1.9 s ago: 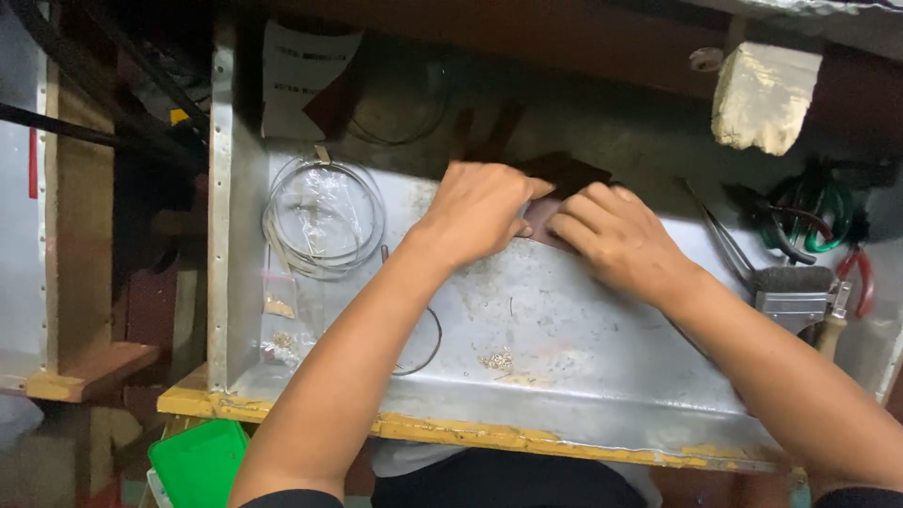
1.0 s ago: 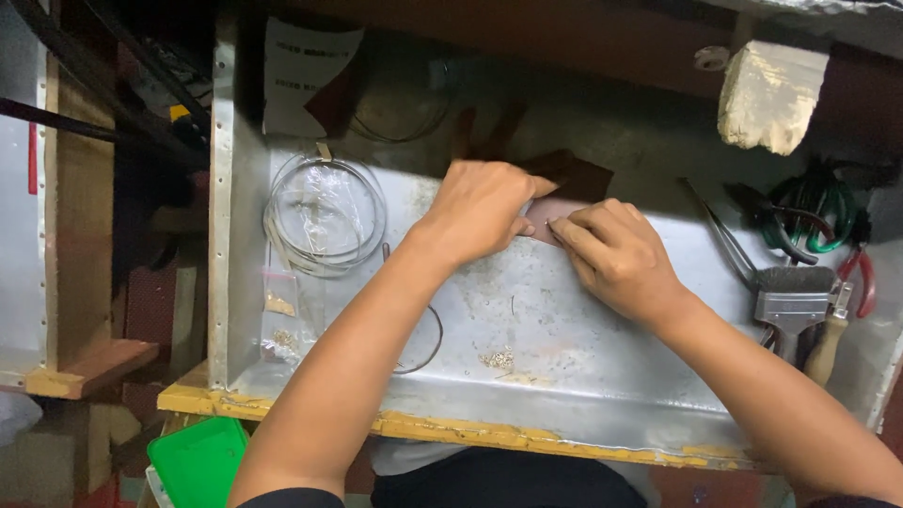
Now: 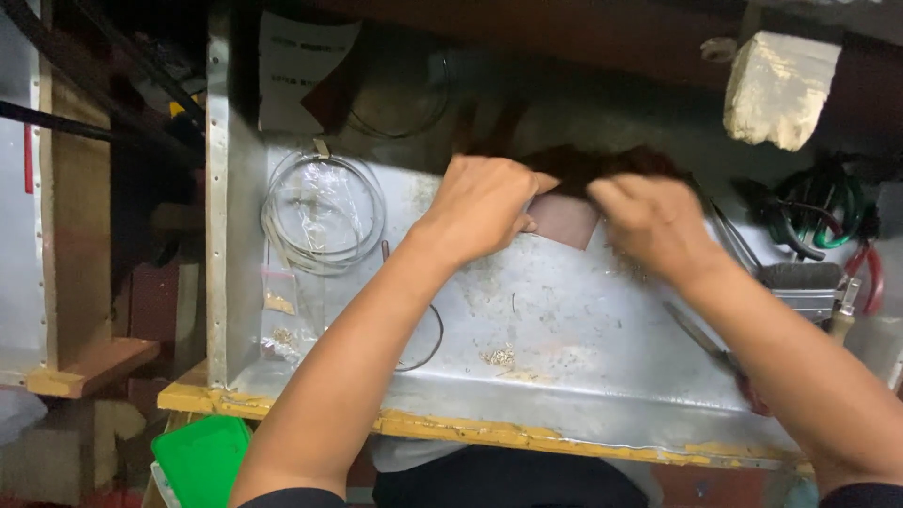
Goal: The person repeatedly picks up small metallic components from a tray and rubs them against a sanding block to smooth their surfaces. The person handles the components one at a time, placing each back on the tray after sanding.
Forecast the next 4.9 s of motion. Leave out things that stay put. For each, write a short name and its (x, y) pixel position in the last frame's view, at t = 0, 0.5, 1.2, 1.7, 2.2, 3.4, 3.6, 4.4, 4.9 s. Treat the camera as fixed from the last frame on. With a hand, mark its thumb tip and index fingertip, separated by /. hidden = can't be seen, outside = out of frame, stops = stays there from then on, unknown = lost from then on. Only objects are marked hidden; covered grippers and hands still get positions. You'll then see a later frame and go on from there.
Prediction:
small silver metal link: (556, 212) (559, 208) (561, 205) (648, 310) (666, 308) (590, 233) (576, 233) (586, 220) (589, 206)
left hand: (525, 228)/(541, 193) (525, 228)/(541, 195) (529, 227)/(545, 192) (640, 279)/(645, 275) (655, 312)/(655, 299) (551, 245)/(576, 200) (549, 233)/(567, 197) (545, 229)/(562, 206) (541, 230)/(560, 207)
right hand: (604, 197)/(604, 205) (588, 209)/(595, 214) (570, 208)/(572, 205) (650, 302)/(654, 312) (662, 303)/(665, 305) (600, 228)/(602, 226) (594, 240)/(599, 238) (587, 248)/(593, 239) (586, 226)/(592, 221)

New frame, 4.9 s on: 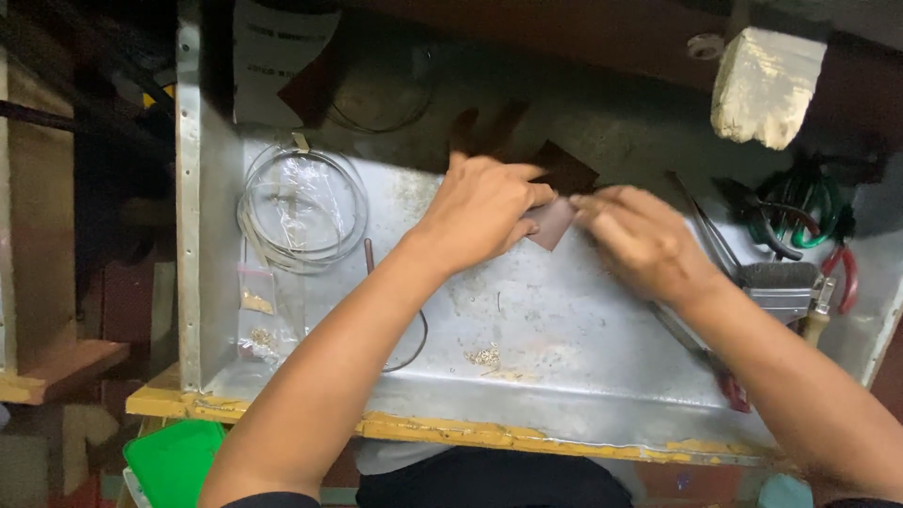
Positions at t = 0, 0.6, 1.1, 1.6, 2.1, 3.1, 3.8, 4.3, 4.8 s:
small silver metal link: (574, 203) hidden hidden (548, 236) (562, 237) (593, 240) (607, 264) (646, 233) hidden
left hand: (527, 227)/(546, 204) (529, 224)/(548, 203) (529, 228)/(546, 205) (531, 226)/(547, 205) (530, 226)/(549, 201) (575, 245)/(594, 212) (618, 268)/(609, 265) (540, 228)/(554, 187) (533, 224)/(548, 197)
right hand: (571, 223)/(577, 218) (587, 216)/(596, 216) (576, 246)/(578, 232) (550, 281)/(560, 261) (595, 207)/(593, 198) (604, 241)/(631, 225) (613, 263)/(627, 244) (652, 231)/(664, 229) (490, 366)/(512, 353)

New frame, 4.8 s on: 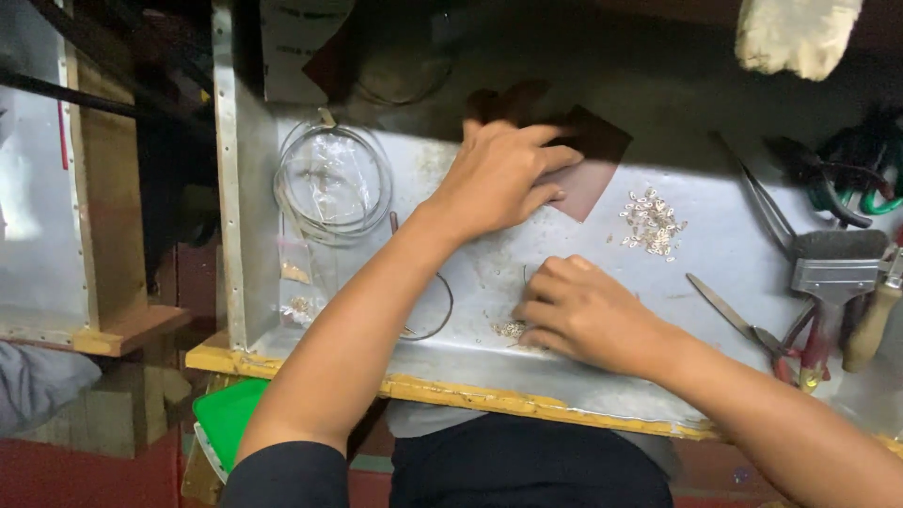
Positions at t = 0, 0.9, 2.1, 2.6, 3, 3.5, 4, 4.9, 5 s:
right hand: (511, 335)/(533, 323) (504, 331)/(520, 322) (541, 260)/(549, 257) (607, 202)/(605, 202) (594, 207)/(594, 213) (574, 228)/(582, 217) (604, 189)/(609, 184) (598, 213)/(592, 207) (596, 215)/(591, 211)

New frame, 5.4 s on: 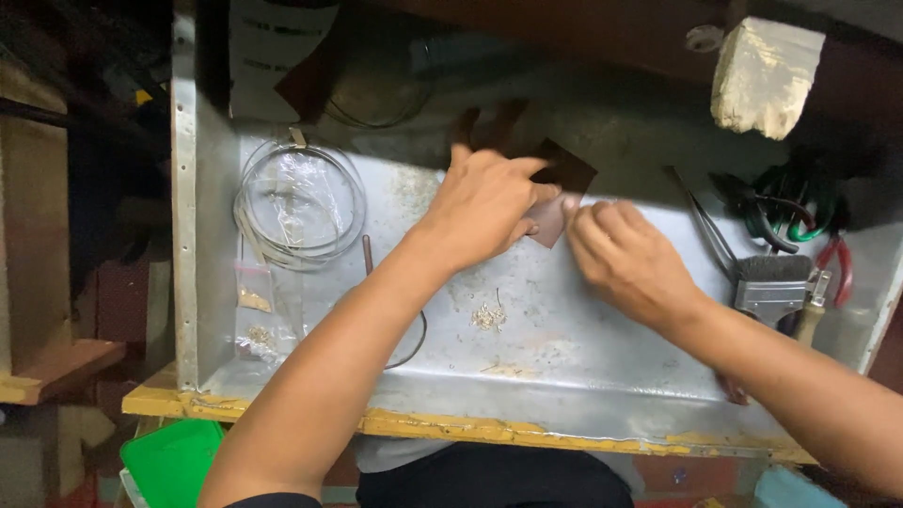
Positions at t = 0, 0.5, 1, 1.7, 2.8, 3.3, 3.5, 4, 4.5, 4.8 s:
right hand: (574, 238)/(581, 223) (554, 258)/(565, 248) (564, 238)/(569, 227) (577, 223)/(585, 215) (574, 198)/(577, 198) (571, 224)/(571, 224) (568, 235)/(566, 225) (567, 242)/(576, 234) (553, 259)/(565, 256) (559, 243)/(572, 238)

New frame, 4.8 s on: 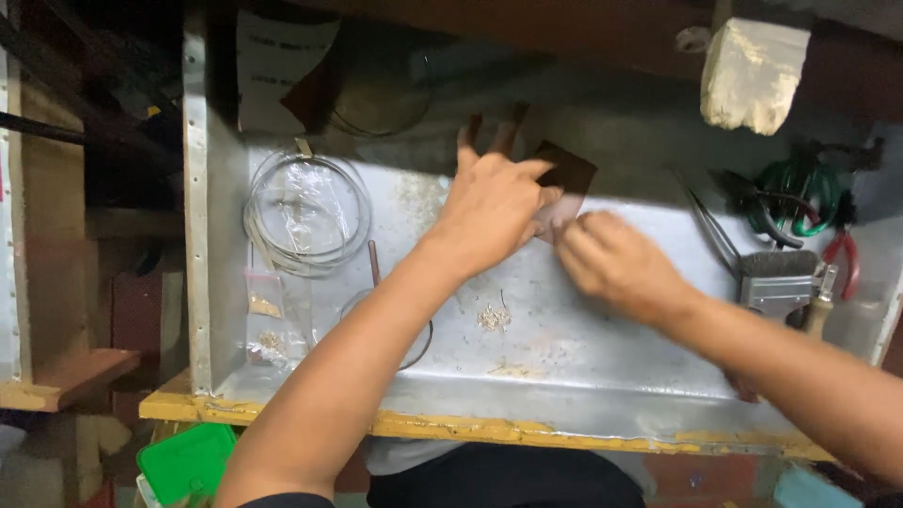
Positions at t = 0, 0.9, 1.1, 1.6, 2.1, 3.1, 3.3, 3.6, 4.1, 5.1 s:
right hand: (564, 243)/(577, 237) (554, 260)/(570, 253) (576, 222)/(592, 222) (592, 198)/(596, 204) (622, 231)/(622, 234) (496, 311)/(500, 305) (563, 249)/(550, 243) (584, 204)/(586, 208) (565, 242)/(566, 233) (566, 249)/(571, 240)

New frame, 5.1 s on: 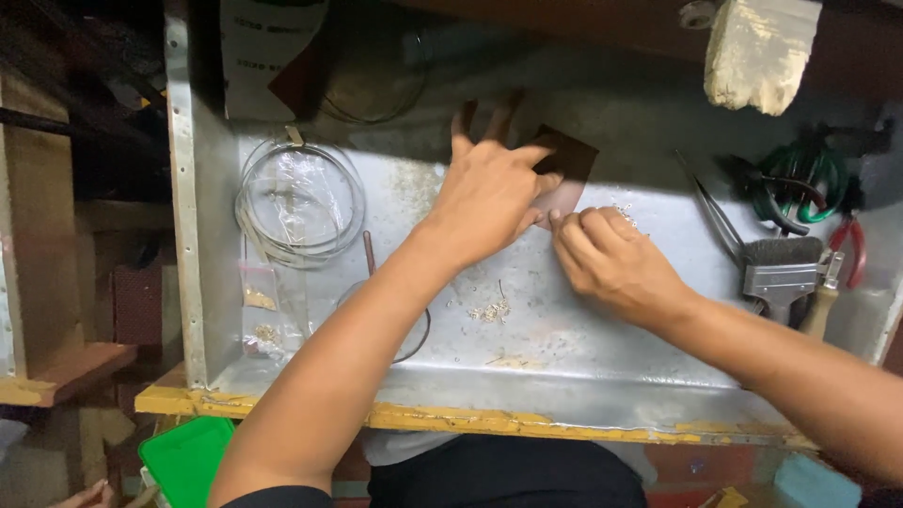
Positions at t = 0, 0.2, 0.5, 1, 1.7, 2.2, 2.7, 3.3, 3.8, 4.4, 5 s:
small silver metal link: (553, 216) (552, 215) (552, 216) (562, 214) (550, 219) (563, 207) (568, 203) hidden hidden hidden hidden
right hand: (564, 240)/(570, 230) (559, 243)/(570, 234) (562, 245)/(570, 232) (575, 229)/(570, 221) (557, 258)/(555, 241) (577, 214)/(568, 218) (577, 219)/(573, 212) (571, 227)/(580, 227) (560, 246)/(569, 246) (592, 209)/(595, 211) (603, 206)/(600, 204)

